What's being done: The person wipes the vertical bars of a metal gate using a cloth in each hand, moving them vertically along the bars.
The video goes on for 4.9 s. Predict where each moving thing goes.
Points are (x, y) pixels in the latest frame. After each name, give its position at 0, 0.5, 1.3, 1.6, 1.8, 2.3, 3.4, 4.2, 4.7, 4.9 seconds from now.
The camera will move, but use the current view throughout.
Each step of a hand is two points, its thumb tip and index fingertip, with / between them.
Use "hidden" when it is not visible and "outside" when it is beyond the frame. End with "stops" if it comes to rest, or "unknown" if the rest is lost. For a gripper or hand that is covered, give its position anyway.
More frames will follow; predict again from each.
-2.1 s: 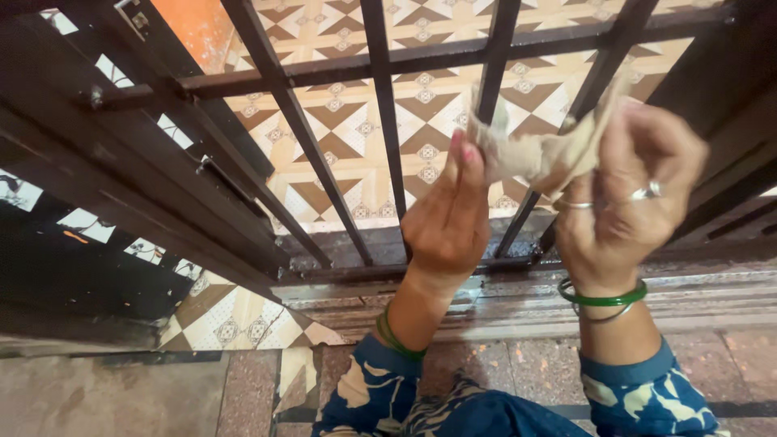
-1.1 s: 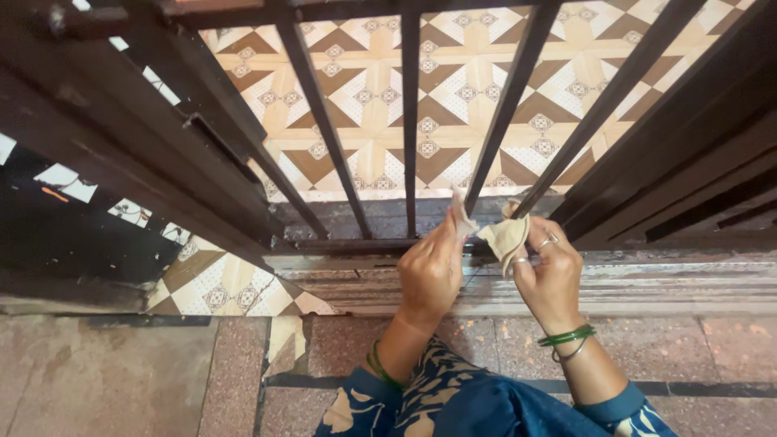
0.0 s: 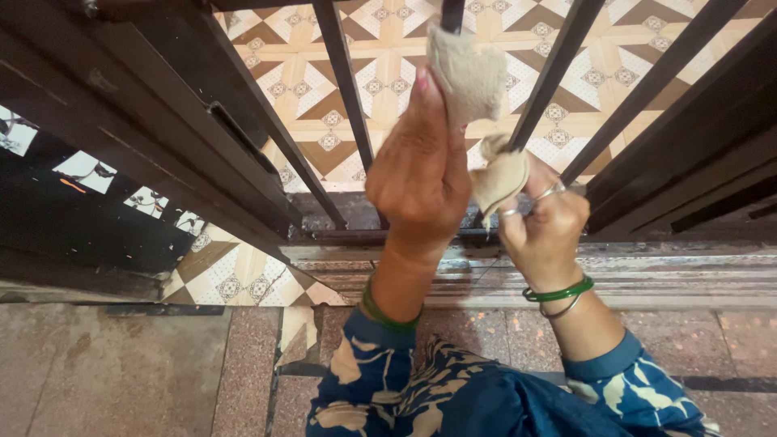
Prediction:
off-white cloth: (466, 75) (439, 174) (338, 155) (316, 114) (373, 83) (381, 155) (267, 78) (337, 213) (338, 214) (324, 217)
beige frayed cloth: (499, 178) (478, 233) (434, 99) (431, 155) (431, 187) (421, 227) (420, 231) (429, 152) (346, 161) (363, 195)
left hand: (451, 115)/(428, 78) (447, 188)/(418, 166) (313, 184)/(290, 161) (294, 149)/(258, 112) (358, 123)/(346, 93) (382, 176)/(357, 166) (280, 115)/(238, 91) (342, 217)/(325, 209) (338, 227)/(323, 212) (324, 234)/(309, 221)
right hand: (498, 180)/(505, 154) (488, 239)/(486, 208) (463, 115)/(458, 54) (440, 162)/(435, 136) (440, 198)/(437, 167) (432, 241)/(429, 211) (429, 228)/(431, 211) (426, 183)/(435, 150) (350, 156)/(322, 142) (378, 204)/(353, 182)

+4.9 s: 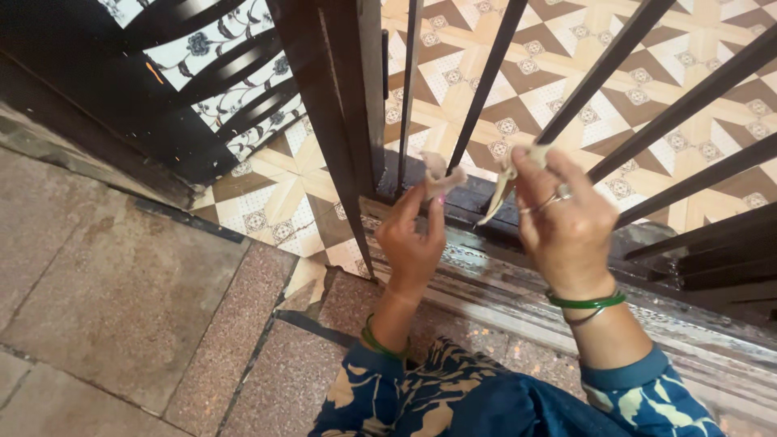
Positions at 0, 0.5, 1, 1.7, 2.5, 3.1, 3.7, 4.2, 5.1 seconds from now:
off-white cloth: (442, 178) (406, 7) (406, 95) (402, 167) (500, 52) (447, 176) (549, 103) (518, 165) (682, 98)
beige frayed cloth: (515, 168) (488, 209) (489, 211) (479, 100) (473, 226) (582, 98) (702, 117) outside (590, 245)
left hand: (435, 195)/(426, 177) (414, 23)/outside (410, 114)/(392, 93) (403, 177)/(394, 167) (496, 89)/(475, 51) (455, 181)/(446, 166) (542, 132)/(528, 98) (519, 181)/(507, 149) (668, 126)/(660, 73)
right hand: (521, 183)/(518, 151) (489, 223)/(478, 196) (495, 224)/(489, 203) (460, 90)/(457, 77) (466, 241)/(457, 227) (567, 102)/(577, 79) (495, 238)/(494, 216) outside (589, 270)/(584, 233)

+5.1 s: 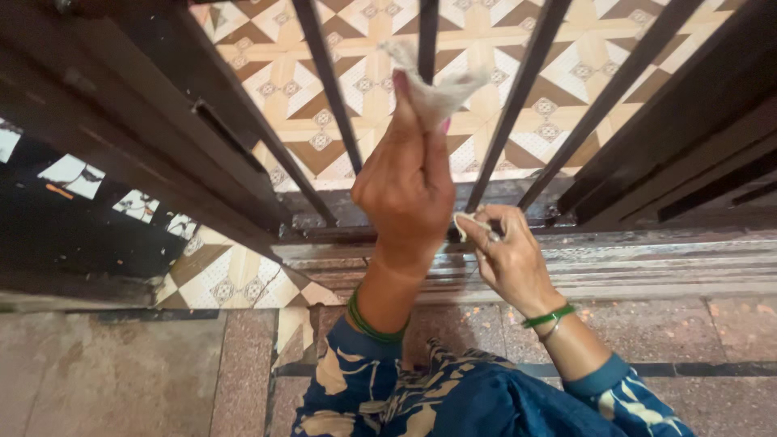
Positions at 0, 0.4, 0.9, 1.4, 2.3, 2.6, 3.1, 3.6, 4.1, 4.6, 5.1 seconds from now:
off-white cloth: (433, 92) (428, 171) (417, 216) (513, 109) (479, 199) (480, 200) (477, 201) (468, 205) (472, 202) (469, 204) (548, 233)
beige frayed cloth: (471, 223) (650, 110) (564, 162) (522, 219) (641, 137) (583, 191) (616, 209) outside (718, 190) outside outside
left hand: (439, 117)/(401, 80) (433, 184)/(406, 157) (429, 227)/(424, 209) (511, 130)/(486, 92) (481, 215)/(463, 184) (480, 210)/(467, 187) (480, 213)/(478, 200) (475, 212)/(468, 205) (479, 209)/(474, 199) (477, 211)/(473, 200) (568, 221)/(555, 204)
right hand: (482, 244)/(459, 216) (628, 122)/(633, 107) (564, 173)/(553, 153) (522, 238)/(510, 213) (631, 144)/(626, 132) (577, 207)/(574, 187) (613, 229)/(607, 208) outside (699, 200)/(710, 183) outside outside

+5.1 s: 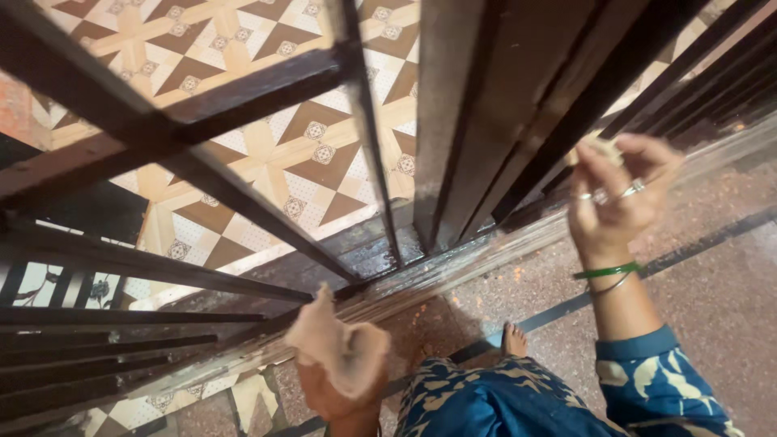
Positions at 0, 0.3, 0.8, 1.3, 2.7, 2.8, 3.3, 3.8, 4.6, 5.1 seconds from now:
off-white cloth: (338, 346) (588, 261) (591, 105) (589, 180) (576, 166) (578, 167) (580, 166) (582, 168) (574, 167) (572, 169)
beige frayed cloth: (599, 151) (563, 192) outside (671, 121) (662, 142) (660, 152) outside (701, 130) outside outside
left hand: (358, 319)/(338, 308) (568, 251)/(546, 234) (587, 128)/(575, 105) (586, 193)/(571, 175) (572, 184)/(555, 154) (572, 183)/(556, 155) (580, 177)/(562, 153) (580, 179)/(561, 157) (570, 183)/(558, 161) (571, 183)/(558, 161)
right hand: (575, 152)/(582, 146) (559, 207)/(551, 189) outside (650, 131)/(661, 118) (656, 157)/(653, 139) (658, 169)/(651, 151) outside (699, 146)/(695, 129) outside outside

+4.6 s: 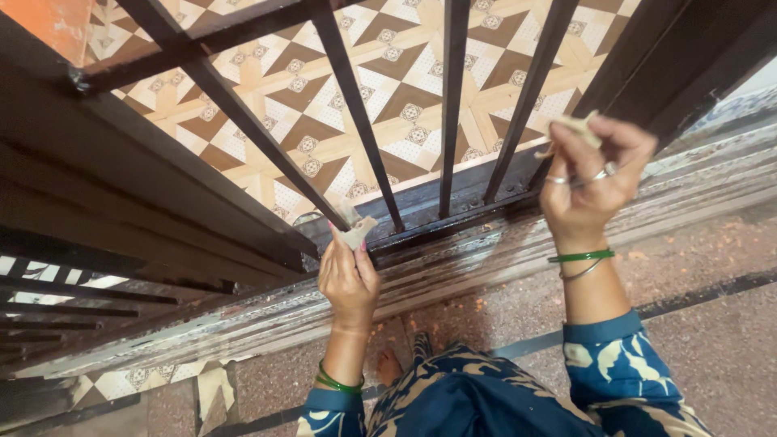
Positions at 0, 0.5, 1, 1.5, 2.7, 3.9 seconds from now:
off-white cloth: (354, 229) (353, 231) (356, 230) (352, 230) (374, 129) (291, 269)
beige frayed cloth: (573, 130) (568, 168) (651, 82) (575, 171) (535, 177) (490, 178)
left hand: (355, 243)/(330, 223) (356, 243)/(331, 224) (357, 245)/(332, 224) (356, 243)/(333, 224) (372, 151)/(328, 120) (295, 273)/(262, 246)
right hand: (556, 134)/(554, 125) (576, 173)/(561, 169) (632, 89)/(628, 82) (572, 186)/(570, 176) (529, 187)/(529, 180) (485, 182)/(487, 186)

